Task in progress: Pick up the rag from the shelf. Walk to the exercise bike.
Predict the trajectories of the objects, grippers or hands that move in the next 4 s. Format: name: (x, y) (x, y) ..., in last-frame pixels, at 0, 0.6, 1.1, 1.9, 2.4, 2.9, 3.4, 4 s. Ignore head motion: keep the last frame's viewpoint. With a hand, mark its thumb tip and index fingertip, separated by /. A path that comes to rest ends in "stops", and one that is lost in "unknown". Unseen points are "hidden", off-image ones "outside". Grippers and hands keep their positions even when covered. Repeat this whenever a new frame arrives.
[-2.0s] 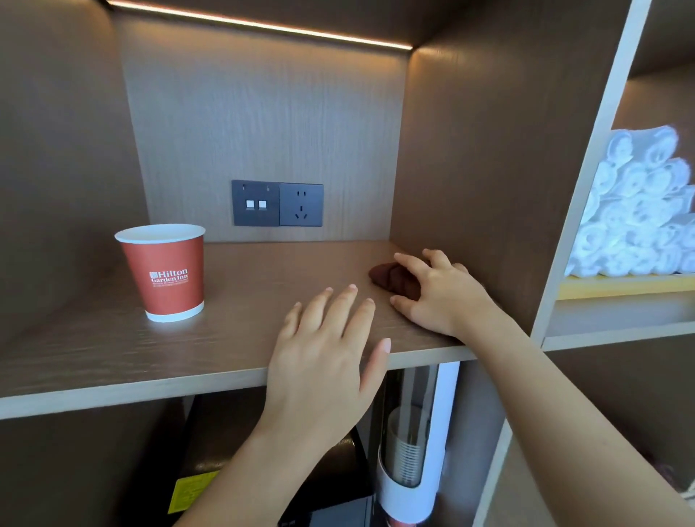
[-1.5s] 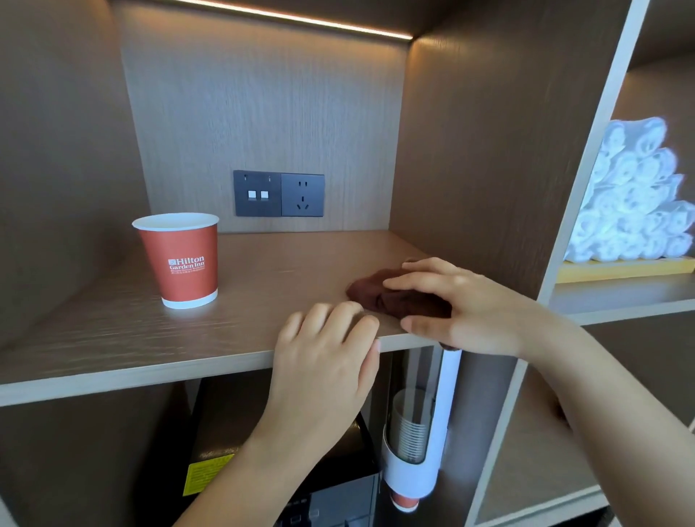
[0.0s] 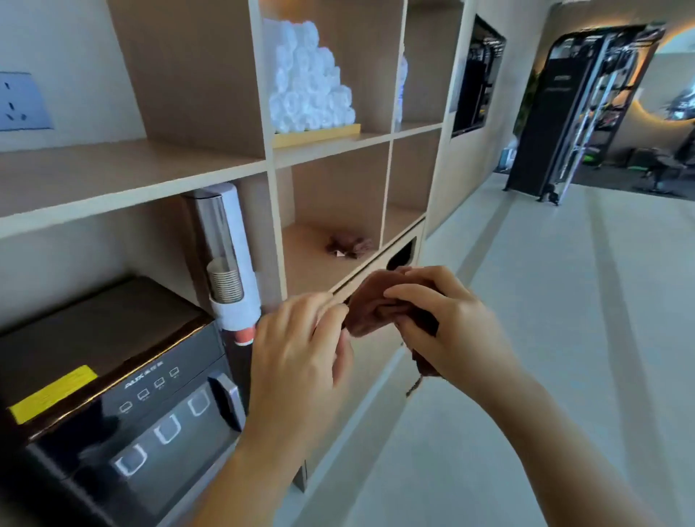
brown cloth rag: (389, 306) outside hidden hidden hidden hidden hidden hidden
left hand: (334, 328)/(339, 313) outside unknown
right hand: (398, 315)/(384, 291) outside unknown

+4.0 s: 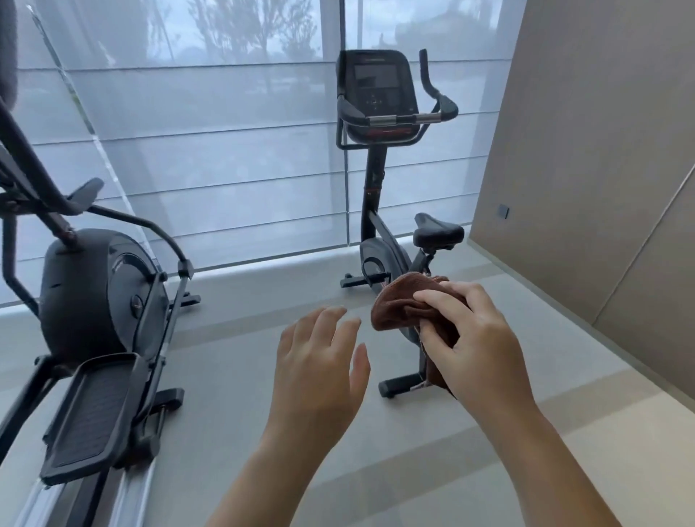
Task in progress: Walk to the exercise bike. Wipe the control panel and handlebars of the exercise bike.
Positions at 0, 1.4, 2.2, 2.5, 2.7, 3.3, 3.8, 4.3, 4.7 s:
brown cloth rag: (408, 309) (358, 129) (351, 104) stops
left hand: (355, 348)/(353, 325) (337, 143)/(337, 135) (334, 116)/(336, 110) (340, 111)/(340, 110) stops
right hand: (424, 323)/(418, 293) (361, 131)/(361, 123) (351, 105)/(353, 97) (349, 103)/(348, 95) (351, 107)/(348, 102) (354, 111)/(350, 105) (354, 111)/(350, 105) (353, 111)/(350, 106) (350, 107)/(346, 102)

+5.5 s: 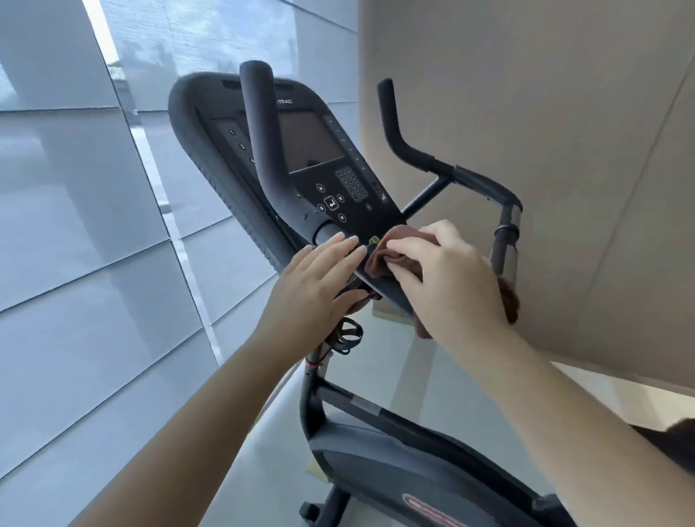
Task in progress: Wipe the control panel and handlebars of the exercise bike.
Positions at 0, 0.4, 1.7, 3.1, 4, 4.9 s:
brown cloth rag: (400, 256) (418, 261) (432, 285) (504, 272) (317, 210) (287, 95)
left hand: (360, 288)/(356, 252) (354, 270)/(357, 246) (351, 266)/(353, 242) (471, 334)/(435, 299) (291, 263)/(275, 236) (267, 186)/(246, 145)
right hand: (392, 257)/(388, 244) (413, 254)/(420, 219) (429, 306)/(426, 280) (502, 279)/(489, 262) (302, 217)/(294, 180) (276, 68)/(282, 30)

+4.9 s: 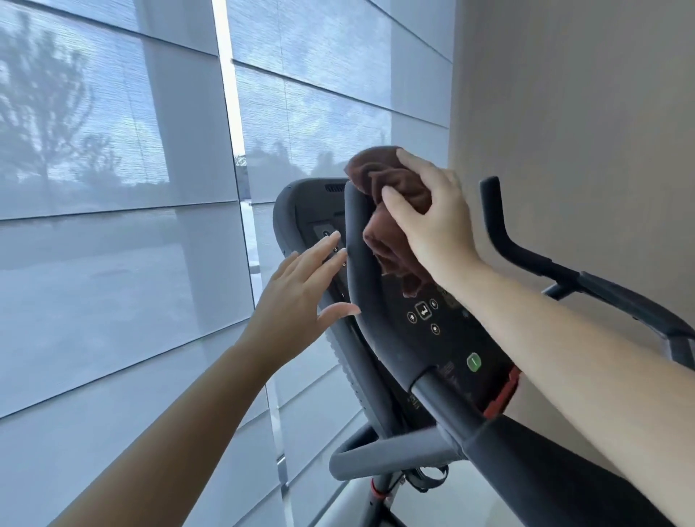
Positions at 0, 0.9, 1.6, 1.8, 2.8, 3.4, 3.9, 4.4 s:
brown cloth rag: (393, 212) (393, 273) (390, 234) (396, 269) (397, 265) (405, 310) (372, 223) (360, 222)
left hand: (357, 307)/(341, 258) (355, 316)/(345, 263) (363, 322)/(344, 263) (363, 320)/(343, 265) (360, 318)/(342, 267) (359, 317)/(349, 269) (318, 308)/(325, 275) (292, 324)/(305, 301)
right hand: (385, 187)/(396, 150) (387, 265)/(387, 224) (379, 213)/(384, 178) (377, 267)/(378, 222) (377, 241)/(371, 209) (372, 301)/(369, 256) (358, 199)/(376, 158) (343, 219)/(370, 172)

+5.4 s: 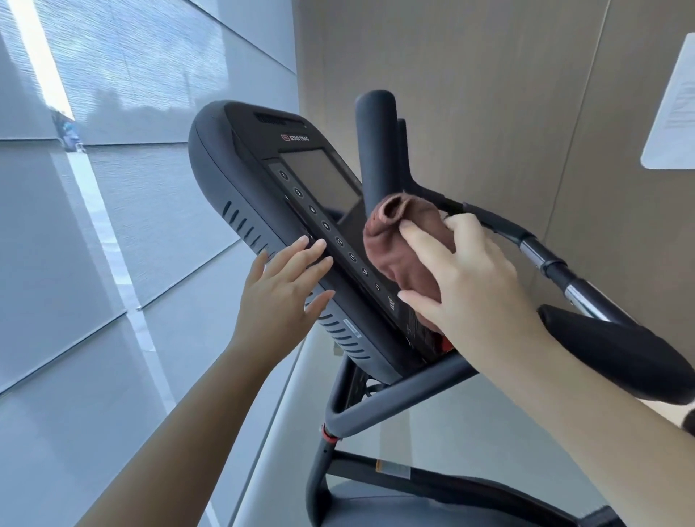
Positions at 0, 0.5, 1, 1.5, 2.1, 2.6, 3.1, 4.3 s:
brown cloth rag: (404, 248) (434, 250) (457, 257) (468, 256) (434, 279) (431, 286) (422, 282) (551, 313)
left hand: (328, 294)/(326, 262) (323, 294)/(325, 262) (359, 287)/(352, 254) (383, 319)/(370, 276) (346, 310)/(345, 272) (343, 295)/(347, 263) (343, 290)/(346, 264) (504, 322)/(484, 293)
right hand: (405, 296)/(405, 223) (400, 264)/(405, 209) (440, 279)/(437, 220) (447, 252)/(464, 210) (410, 317)/(433, 219) (420, 315)/(441, 245) (406, 298)/(420, 232) (534, 307)/(503, 266)

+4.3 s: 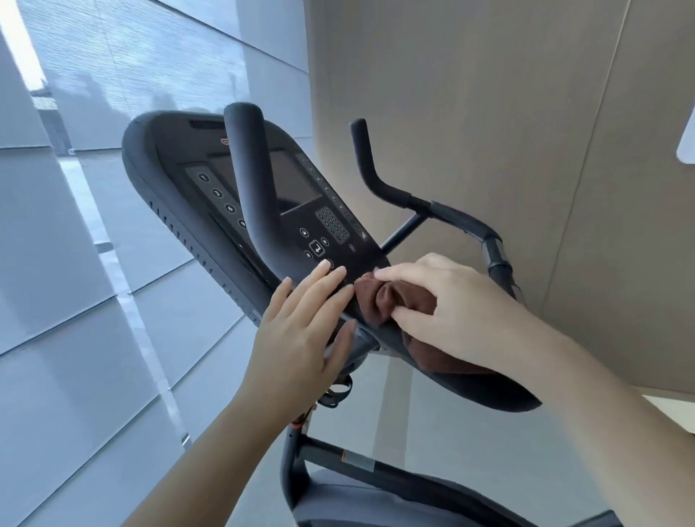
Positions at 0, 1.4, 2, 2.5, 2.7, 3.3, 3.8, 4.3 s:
brown cloth rag: (402, 311) (525, 353) (527, 307) (518, 312) (516, 304) (510, 290) (514, 292) (530, 336)
left hand: (348, 316)/(347, 290) (503, 367)/(459, 320) (543, 356)/(501, 342) (541, 350)/(504, 335) (543, 352)/(508, 338) (554, 360)/(521, 347) (548, 362)/(517, 358) (536, 370)/(519, 357)
right hand: (381, 304)/(366, 265) (523, 354)/(496, 326) (529, 305)/(512, 293) (527, 313)/(508, 304) (521, 302)/(508, 294) (516, 281)/(499, 282) (521, 287)/(499, 289) (554, 375)/(505, 315)

